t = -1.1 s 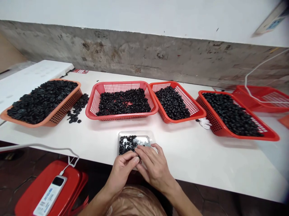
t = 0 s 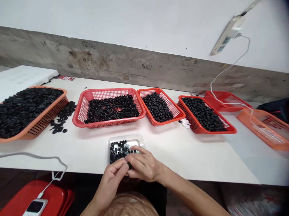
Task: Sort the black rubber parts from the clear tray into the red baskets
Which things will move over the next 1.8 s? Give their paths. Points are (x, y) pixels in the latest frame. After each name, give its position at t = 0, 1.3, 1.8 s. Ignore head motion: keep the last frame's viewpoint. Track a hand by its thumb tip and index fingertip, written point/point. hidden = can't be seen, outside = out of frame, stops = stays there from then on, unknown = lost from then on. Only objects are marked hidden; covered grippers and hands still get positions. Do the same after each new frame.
left hand: (128, 164)/(135, 164) (133, 164)/(136, 163) (135, 165)/(140, 169)
right hand: (129, 169)/(125, 161) (131, 166)/(128, 155) (135, 172)/(130, 161)

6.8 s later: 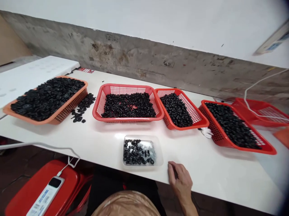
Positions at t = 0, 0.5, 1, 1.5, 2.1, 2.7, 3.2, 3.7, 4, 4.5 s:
small black rubber part: hidden hidden hidden hidden hidden (136, 149) (138, 148) (140, 153) (140, 155) (141, 160)
right hand: (170, 165)/(169, 163) (171, 165)/(169, 162) (171, 165)/(169, 162) (171, 165)/(170, 163) (174, 164)/(171, 161) (142, 141)/(141, 144) (144, 147)/(141, 149) (143, 155)/(138, 157) (143, 158)/(143, 165) (143, 160)/(145, 168)

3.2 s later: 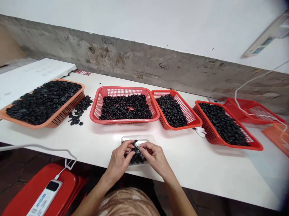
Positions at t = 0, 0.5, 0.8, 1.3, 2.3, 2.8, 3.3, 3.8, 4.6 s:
small black rubber part: (134, 149) (136, 154) (136, 156) (137, 160) (133, 165) (131, 162) (134, 157) (136, 160) (139, 160)
left hand: (132, 151)/(134, 142) (132, 156)/(139, 150) (132, 158)/(139, 152) (132, 161)/(142, 155) (133, 165)/(135, 164) (131, 162)/(132, 161) (137, 156)/(138, 157) (139, 160)/(139, 156) (139, 159)/(138, 153)
right hand: (140, 148)/(137, 150) (139, 156)/(135, 157) (139, 158)/(139, 165) (139, 160)/(141, 168) (141, 157)/(141, 164) (137, 146)/(135, 149) (139, 156)/(136, 156) (143, 155)/(139, 156) (141, 163)/(138, 154)

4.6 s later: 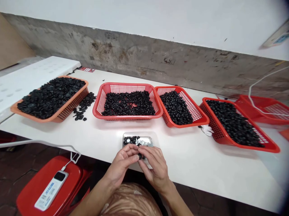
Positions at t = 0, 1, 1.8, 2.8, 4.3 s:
small black rubber part: (140, 155) (140, 156) (141, 158) (146, 162) (144, 161)
small black rubber part: (142, 156) (142, 158) (143, 158) (148, 163) (145, 162)
left hand: (140, 155)/(139, 149) (141, 156)/(142, 159) (142, 158)/(145, 159) (147, 162)/(150, 164) (144, 163)/(149, 163)
right hand: (142, 158)/(139, 150) (146, 157)/(139, 155) (142, 158)/(139, 149) (145, 164)/(142, 155) (145, 166)/(143, 155)

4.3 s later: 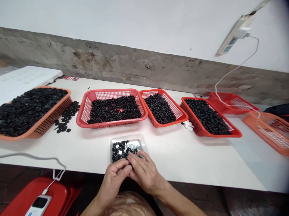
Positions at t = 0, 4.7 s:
right hand: (131, 170)/(128, 158) (154, 139)/(152, 139)

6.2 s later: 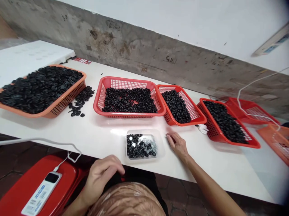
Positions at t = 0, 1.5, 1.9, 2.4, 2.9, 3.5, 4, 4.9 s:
left hand: (116, 167)/(122, 172) (137, 138)/(138, 140) (135, 139)/(139, 140) (134, 140)/(138, 141) (145, 141)/(147, 138) (147, 140)/(148, 139) (150, 139)/(149, 138) (150, 140)/(150, 138)
right hand: (168, 136)/(167, 136) (153, 137)/(148, 136) (150, 139)/(146, 139) (148, 139)/(146, 140) (149, 140)/(147, 143) (152, 140)/(148, 142) (155, 143)/(150, 140) (154, 141)/(151, 145)

